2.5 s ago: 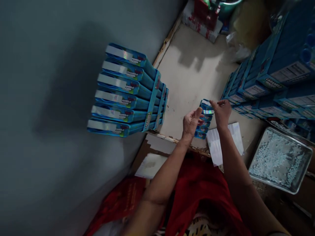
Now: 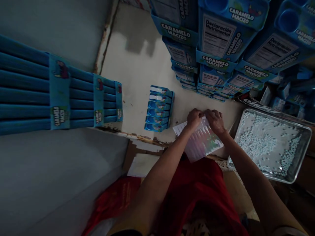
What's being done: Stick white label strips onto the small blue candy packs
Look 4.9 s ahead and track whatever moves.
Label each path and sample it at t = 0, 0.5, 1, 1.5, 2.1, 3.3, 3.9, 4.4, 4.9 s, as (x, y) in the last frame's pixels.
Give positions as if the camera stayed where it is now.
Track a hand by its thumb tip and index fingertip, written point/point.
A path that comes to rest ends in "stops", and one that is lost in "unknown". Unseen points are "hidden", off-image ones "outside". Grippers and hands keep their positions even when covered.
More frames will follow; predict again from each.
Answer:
iridescent white label sheet: (202, 140) (199, 139) (198, 136) (198, 136) (198, 136) (212, 136) (223, 142) (210, 171) (215, 152)
white label strip: hidden hidden (197, 122) (150, 115) (149, 104) (157, 106) stops
left hand: (203, 114)/(203, 115) (202, 114)/(203, 116) (190, 112)/(200, 119) (151, 111)/(151, 114) (150, 102)/(150, 104) (210, 124)/(210, 117) (231, 152)/(229, 141) (230, 154)/(229, 142) (228, 151)/(228, 139)
right hand: (208, 118)/(204, 112) (214, 131)/(214, 131) (203, 124)/(207, 127) (164, 112)/(170, 116) (161, 103)/(165, 106) (221, 129)/(222, 128) (236, 145)/(234, 138) (228, 141)/(220, 138) (228, 137)/(221, 136)

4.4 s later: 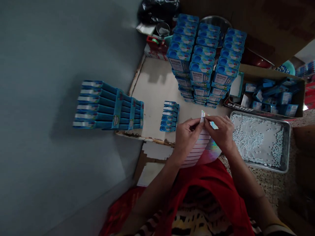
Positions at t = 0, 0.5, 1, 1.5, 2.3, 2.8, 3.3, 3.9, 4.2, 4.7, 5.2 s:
iridescent white label sheet: (202, 144) (205, 134) (208, 135) (209, 133) (206, 126) stops
white label strip: hidden hidden hidden (230, 108) (227, 114) (224, 116) (218, 116) (210, 112) (209, 111) (209, 113) (203, 116)
left hand: (205, 122)/(207, 119) (206, 122)/(207, 119) (207, 123)/(209, 120) (203, 111)/(201, 106) (222, 120)/(223, 119) (220, 119)/(221, 119) (216, 110)/(210, 115) (208, 114)/(201, 116) (206, 115)/(202, 119) (207, 118)/(205, 122) (201, 118)/(193, 122)
right hand: (206, 119)/(204, 120) (206, 117)/(204, 119) (210, 117)/(209, 121) (235, 110)/(234, 111) (230, 114)/(232, 116) (226, 119)/(225, 120) unknown

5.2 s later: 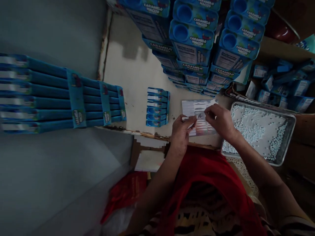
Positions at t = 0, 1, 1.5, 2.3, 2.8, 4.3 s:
iridescent white label sheet: (202, 119) (202, 119) (202, 119) (202, 119) (202, 119) (204, 135)
white label strip: (200, 116) (162, 118) (152, 110) stops
left hand: (197, 117)/(187, 120) (154, 115)/(157, 118) (145, 109)/(146, 111) (147, 109)/(148, 111) (155, 122)/(153, 122) unknown
right hand: (208, 115)/(205, 115) (165, 115)/(170, 118) (157, 109)/(159, 112) (157, 109)/(163, 109) (175, 117)/(176, 114) (211, 120)/(211, 116)

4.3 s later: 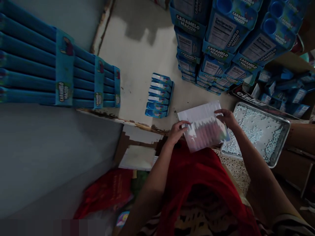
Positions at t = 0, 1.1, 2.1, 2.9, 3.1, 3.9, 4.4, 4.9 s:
iridescent white label sheet: (206, 132) (199, 133) (203, 126) (201, 121) (200, 121) (198, 121) stops
right hand: (216, 117)/(215, 113) (209, 116)/(209, 116) (210, 110)/(214, 110) (184, 118)/(181, 112) (183, 121)/(180, 116) (184, 122)/(182, 121) (184, 119)/(181, 114) (183, 118)/(182, 112)

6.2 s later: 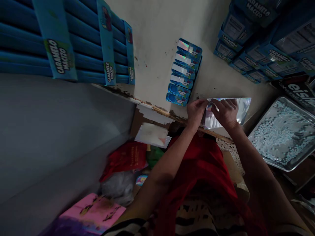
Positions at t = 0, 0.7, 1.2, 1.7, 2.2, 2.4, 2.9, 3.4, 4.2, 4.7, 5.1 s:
iridescent white label sheet: (226, 113) (227, 116) (229, 118) (229, 115) (229, 115) (230, 117) (239, 110) (225, 107) (229, 104) stops
white label strip: hidden hidden hidden hidden hidden (219, 104) (221, 98) (233, 107) (227, 111) (216, 113) (220, 115)
right hand: (213, 103)/(211, 103) (213, 102)/(215, 106) (221, 101)/(219, 102) (215, 101)/(217, 105) (214, 102)/(216, 106) (225, 94)/(224, 97) (229, 92)/(229, 92) (242, 98)/(240, 100) (233, 107)/(231, 107) (225, 110)/(223, 111) (220, 113)/(219, 114)

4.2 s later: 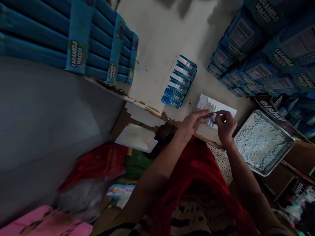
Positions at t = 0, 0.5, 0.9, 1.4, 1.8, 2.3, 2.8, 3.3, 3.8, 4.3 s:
white label strip: (213, 116) (204, 117) (207, 120) (205, 118) (200, 116) (194, 112) (189, 111) (187, 112) (187, 113) (182, 110)
left hand: (211, 110)/(211, 115) (206, 121)/(199, 108) (207, 116)/(201, 109) (206, 116)/(199, 108) (203, 116)/(193, 111) (196, 109)/(179, 99) (191, 109)/(178, 105) (193, 110)/(179, 106) (193, 111)/(179, 107) (173, 102)/(162, 95)
right hand: (218, 114)/(217, 114) (212, 115)/(210, 116) (207, 117)/(207, 119) (208, 117)/(208, 118) (205, 116)/(204, 117) (200, 112)/(199, 111) (196, 114)/(195, 113) (195, 112)/(194, 113) (196, 115)/(195, 115) (190, 112)/(189, 114)

